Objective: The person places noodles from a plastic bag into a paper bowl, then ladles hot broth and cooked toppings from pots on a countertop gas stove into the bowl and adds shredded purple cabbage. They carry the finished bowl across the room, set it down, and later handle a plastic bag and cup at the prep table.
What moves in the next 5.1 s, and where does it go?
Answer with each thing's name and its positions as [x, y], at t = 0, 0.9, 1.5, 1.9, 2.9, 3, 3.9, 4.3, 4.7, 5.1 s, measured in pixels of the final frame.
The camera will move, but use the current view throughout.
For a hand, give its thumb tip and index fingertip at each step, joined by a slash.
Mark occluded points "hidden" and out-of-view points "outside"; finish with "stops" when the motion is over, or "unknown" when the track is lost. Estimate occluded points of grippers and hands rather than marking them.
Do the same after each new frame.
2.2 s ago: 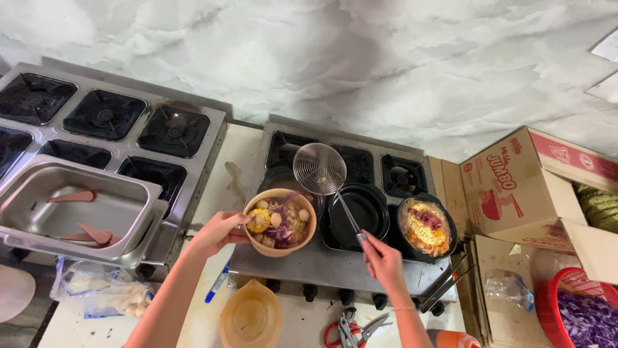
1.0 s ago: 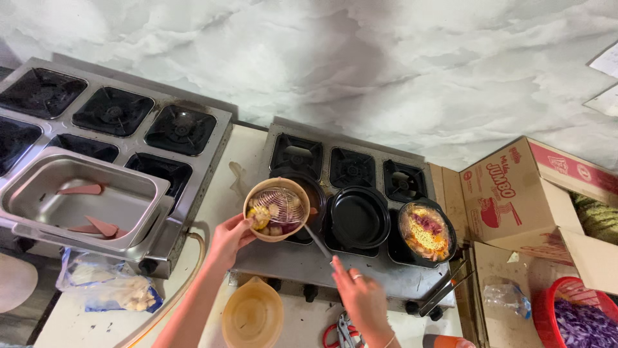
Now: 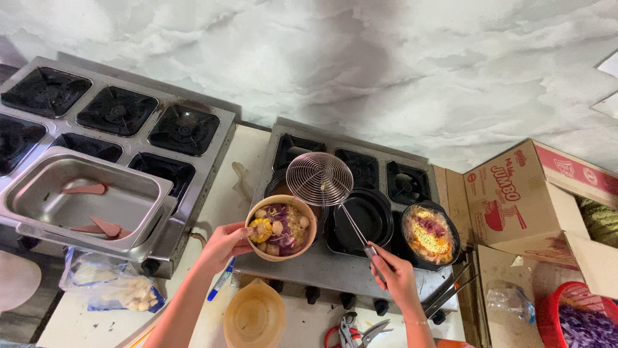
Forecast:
brown paper bowl of noodles and toppings: [281, 228] [264, 231] [234, 235] [237, 231] [276, 220] [266, 223] [240, 232] [252, 228] [249, 237] [254, 263]
wire skimmer strainer: [331, 192] [326, 194] [307, 216] [302, 214] [313, 209] [325, 193] [303, 215] [283, 224] [274, 228] [289, 217]
left hand: [251, 227]/[258, 223] [235, 236]/[241, 230] [208, 247]/[214, 240] [213, 243]/[215, 235] [251, 231]/[257, 227] [240, 236]/[247, 229] [219, 249]/[220, 239] [230, 244]/[230, 235] [223, 251]/[230, 243] [213, 258]/[227, 251]
right hand: [375, 258]/[369, 244] [365, 253]/[366, 238] [344, 245]/[346, 248] [335, 256]/[329, 268] [372, 280]/[374, 262] [373, 266]/[375, 248] [338, 258]/[332, 252] [346, 283]/[343, 264] [345, 292]/[343, 274] [348, 275]/[341, 264]

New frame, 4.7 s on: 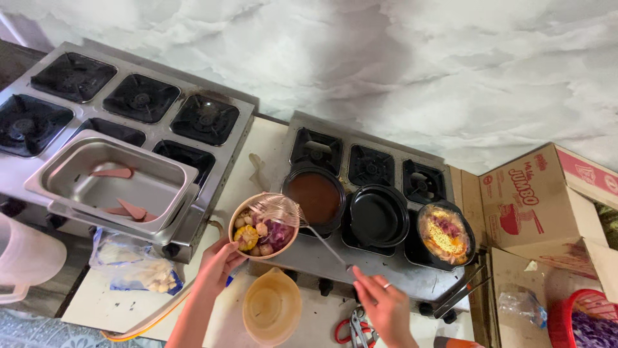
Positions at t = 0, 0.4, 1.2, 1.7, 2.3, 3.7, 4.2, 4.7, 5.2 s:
brown paper bowl of noodles and toppings: [264, 226] [268, 252] [325, 306] outside outside [324, 337] stops
wire skimmer strainer: [291, 217] [303, 208] [387, 261] [390, 325] [364, 343] [329, 210] stops
metal tongs: [460, 291] [460, 291] [460, 291] [460, 291] [460, 291] [460, 291] [471, 296] [502, 271] [478, 249]
left hand: [238, 238]/[244, 231] [229, 244]/[241, 238] [288, 306]/[294, 286] outside outside/[315, 338] outside/[360, 342] [423, 347]/[426, 334] [431, 347]/[432, 332] [418, 342]/[418, 327]
right hand: [358, 284]/[357, 267] [359, 268]/[353, 257] outside/[425, 340] outside outside [377, 279]/[371, 262] [443, 298]/[466, 288] [501, 300]/[510, 288] [501, 274]/[499, 255]

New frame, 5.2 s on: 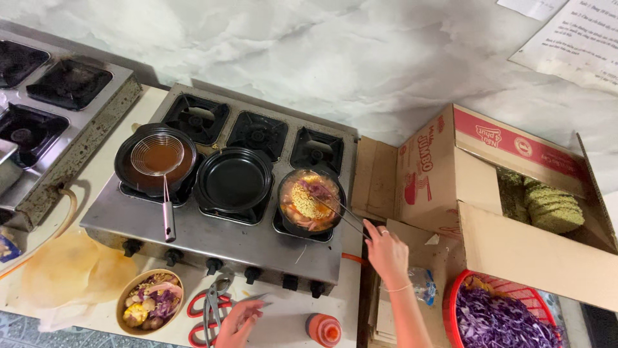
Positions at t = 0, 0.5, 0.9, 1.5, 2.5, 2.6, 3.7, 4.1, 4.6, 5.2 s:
metal tongs: [345, 215] [349, 214] [335, 225] [342, 225] [316, 211] [324, 219] [333, 217] [339, 220] [334, 219] [341, 205]
instant noodle block: [306, 202] [308, 202] [316, 196] [313, 192] [314, 192] [315, 192] [326, 194] [326, 196] [330, 200] [324, 207]
left hand: [260, 310]/[266, 295] [261, 305]/[267, 292] [260, 304]/[267, 292] [254, 306]/[261, 294] [247, 299]/[255, 283] [249, 299]/[256, 284] [252, 300]/[259, 283] [251, 298]/[258, 283] [251, 299]/[258, 284] [249, 304]/[257, 289]
right hand: [369, 241]/[367, 221] [375, 239]/[370, 222] [365, 255]/[362, 238] [366, 260]/[366, 238] [347, 239]/[343, 220] [354, 248]/[351, 227] [357, 250]/[355, 233] [365, 251]/[364, 233] [357, 251]/[354, 234] [358, 241]/[361, 225]

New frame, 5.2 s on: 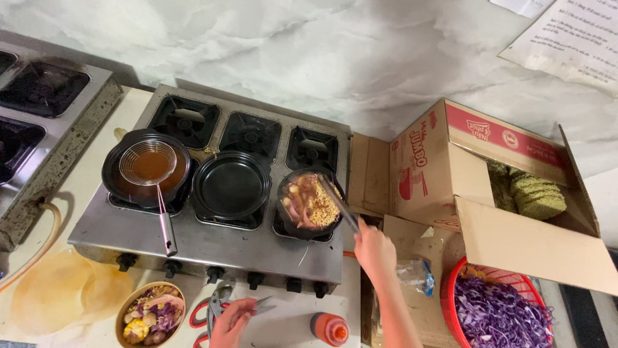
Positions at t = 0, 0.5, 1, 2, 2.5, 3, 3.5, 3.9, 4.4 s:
metal tongs: [340, 204] [336, 210] [333, 224] [322, 225] [329, 217] [327, 229] [335, 228] [343, 220] [347, 211]
right hand: [358, 238]/[359, 222] [354, 239]/[354, 221] [359, 259]/[353, 238] [349, 261]/[346, 239] [348, 247]/[345, 228] [353, 262]/[351, 243] [357, 254]/[353, 240] [359, 245]/[357, 230] [366, 239]/[367, 224]

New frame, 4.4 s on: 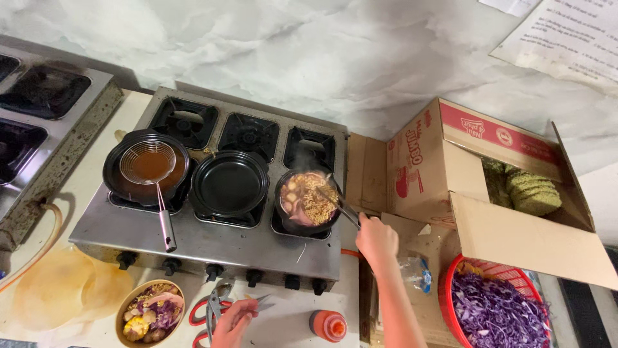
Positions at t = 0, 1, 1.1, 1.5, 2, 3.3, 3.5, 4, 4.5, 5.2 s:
metal tongs: [342, 206] [332, 229] [330, 227] [350, 218] [341, 218] [316, 205] [322, 211] [331, 218] [322, 221] [323, 229]
left hand: [256, 307]/[262, 291] [255, 307]/[262, 293] [255, 307]/[262, 293] [254, 305]/[261, 291] [259, 303]/[265, 288] [298, 301]/[292, 291] [286, 311]/[282, 301] [272, 318]/[273, 307] [270, 324]/[271, 313] [269, 324]/[269, 313]
right hand: [361, 233]/[361, 218] [364, 255]/[358, 240] [356, 250]/[352, 241] [367, 245]/[367, 230] [356, 240]/[358, 222] [340, 232]/[336, 213] [346, 243]/[340, 222] [350, 246]/[350, 228] [337, 242]/[334, 224] [350, 259]/[344, 238]

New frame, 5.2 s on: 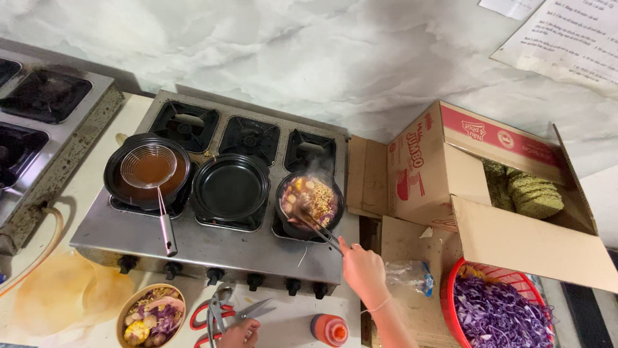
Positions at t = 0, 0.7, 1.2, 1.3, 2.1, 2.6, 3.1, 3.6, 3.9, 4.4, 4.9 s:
metal tongs: [321, 229] [330, 233] [325, 222] [334, 222] [325, 222] [328, 225] [341, 218] [357, 245] [360, 245] [311, 262] [311, 262]
left hand: [266, 324]/[267, 313] [266, 324]/[267, 311] [265, 325]/[266, 313] [265, 325]/[266, 315] [266, 324]/[267, 312] [275, 319]/[276, 306] [273, 320]/[274, 307] [272, 325]/[268, 322] [266, 330]/[264, 330] [178, 347]/[185, 345] [138, 337]/[133, 313]
right hand: [348, 259]/[342, 238] [353, 257]/[347, 234] [348, 252]/[344, 232] [355, 252]/[353, 231] [352, 248]/[342, 230] [352, 248]/[342, 226] [359, 238]/[353, 221] [370, 276]/[372, 254] [361, 280]/[370, 260] [313, 269]/[340, 256] [251, 307]/[255, 295]

